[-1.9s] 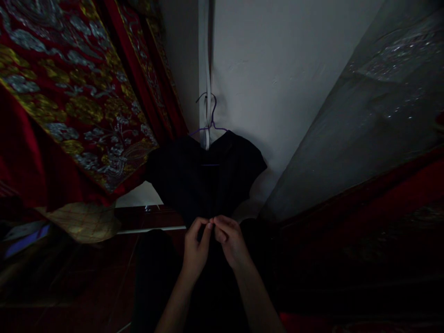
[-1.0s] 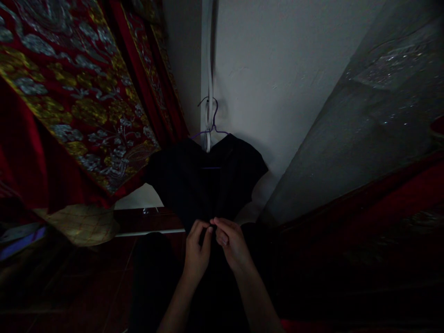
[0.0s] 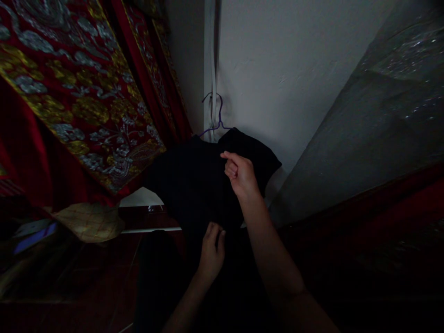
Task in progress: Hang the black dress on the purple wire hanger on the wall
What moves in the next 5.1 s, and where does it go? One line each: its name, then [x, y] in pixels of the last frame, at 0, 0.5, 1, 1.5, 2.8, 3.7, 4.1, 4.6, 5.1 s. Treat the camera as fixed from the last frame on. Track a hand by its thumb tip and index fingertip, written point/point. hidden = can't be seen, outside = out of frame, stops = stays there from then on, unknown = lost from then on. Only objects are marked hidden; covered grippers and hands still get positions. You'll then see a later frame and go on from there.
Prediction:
black dress: [212, 196] [216, 199] [216, 201] [211, 201] [210, 250] [202, 228] [211, 219] [209, 221] [219, 212]
left hand: [223, 230]/[225, 237] [209, 183]/[208, 166] [195, 142]/[194, 146] unknown
right hand: [225, 152]/[223, 156] [225, 153]/[226, 159] [214, 174]/[215, 178] [215, 213]/[216, 219] [218, 209]/[205, 214] [221, 171]/[216, 171] [242, 172]/[240, 175] [239, 172]/[240, 177] [250, 168]/[250, 173]

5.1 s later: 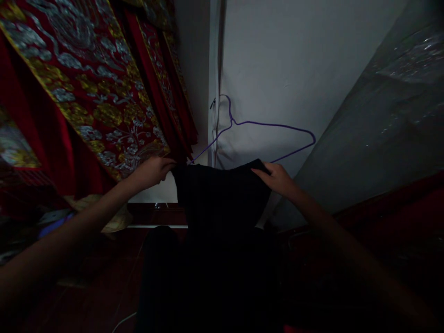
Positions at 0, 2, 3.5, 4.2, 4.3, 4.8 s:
black dress: [219, 211] [216, 196] [203, 245] [208, 206] [209, 197] [215, 184]
purple wire hanger: [236, 137] [220, 128] [193, 202] [190, 143] [196, 129] [202, 112]
left hand: [174, 164]/[179, 166] [173, 157]/[178, 148] [196, 208]/[196, 215] [174, 184]/[184, 167] [180, 199]/[195, 190] [195, 192]/[203, 171]
right hand: [249, 170]/[250, 175] [259, 159]/[253, 162] [225, 227]/[213, 206] [253, 152]/[251, 158] [254, 138]/[251, 146] [264, 118]/[257, 126]

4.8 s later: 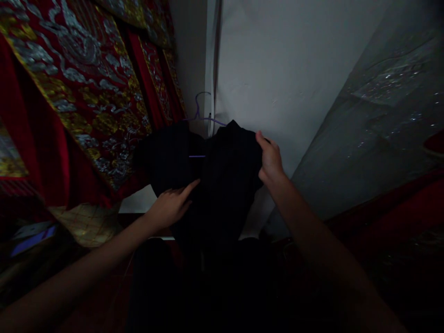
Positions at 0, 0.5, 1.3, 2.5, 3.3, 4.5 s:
black dress: [212, 192] [211, 205] [211, 204] [211, 207] [207, 205] [212, 207]
purple wire hanger: [200, 123] [210, 143] stops
left hand: [192, 200]/[199, 179] [202, 217]/[198, 222] [217, 239]/[213, 228] [213, 239]/[210, 232] [204, 242]/[196, 242] [210, 160]/[211, 163]
right hand: [257, 130]/[251, 137] [265, 163]/[262, 166] [215, 233]/[223, 234] [218, 231]/[219, 236] [217, 195]/[214, 195] [218, 165]/[210, 161]

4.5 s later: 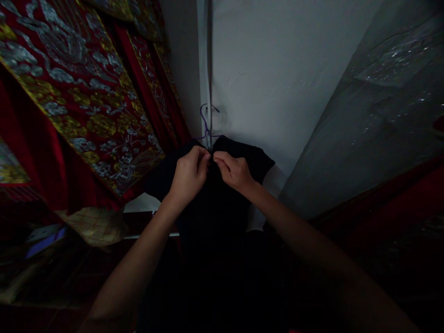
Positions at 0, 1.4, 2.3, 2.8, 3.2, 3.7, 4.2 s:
black dress: [213, 203] [206, 233] [197, 229] [197, 227] [195, 221] [195, 219] [206, 205]
left hand: [208, 157]/[210, 159] [201, 195]/[203, 198] [194, 209]/[193, 213] [160, 197]/[161, 203] [152, 196]/[151, 196] [169, 171]/[177, 171] [174, 153]/[182, 147]
right hand: [217, 161]/[209, 158] [200, 244]/[191, 215] [212, 171]/[212, 175] [221, 180]/[217, 184] [225, 178]/[223, 182] [222, 182]/[222, 187] [255, 157]/[255, 141]

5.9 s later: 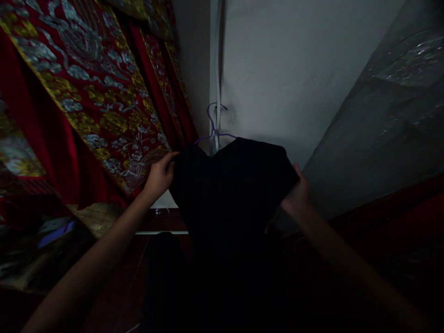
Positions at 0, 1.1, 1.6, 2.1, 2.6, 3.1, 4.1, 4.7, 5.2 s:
black dress: [225, 202] [207, 245] [211, 234] [188, 248] [186, 255] [210, 213] [218, 206] [217, 209] [216, 203]
purple wire hanger: [215, 139] [204, 213] [205, 196] [171, 191] [192, 199] [245, 156] [226, 139] stops
left hand: [176, 163]/[183, 154] [199, 205]/[197, 205] [215, 182]/[218, 180] [194, 173]/[201, 169] [216, 189]/[218, 188] unknown

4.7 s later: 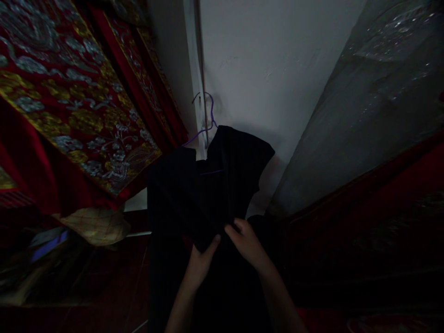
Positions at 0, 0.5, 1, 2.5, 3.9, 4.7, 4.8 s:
black dress: [210, 202] [209, 197] [207, 194] [209, 196] [209, 199] [200, 196] [201, 196]
left hand: [217, 233]/[211, 227] [217, 244]/[219, 239] [210, 243]/[211, 249] [204, 184]/[199, 169] [211, 159]/[209, 167] [135, 195]/[144, 201] [147, 203]/[152, 208]
right hand: [224, 225]/[225, 232] [214, 235]/[222, 250] [205, 231]/[208, 245] [215, 160]/[212, 169] [215, 158]/[213, 168] [212, 221]/[212, 228] [212, 222]/[212, 229]

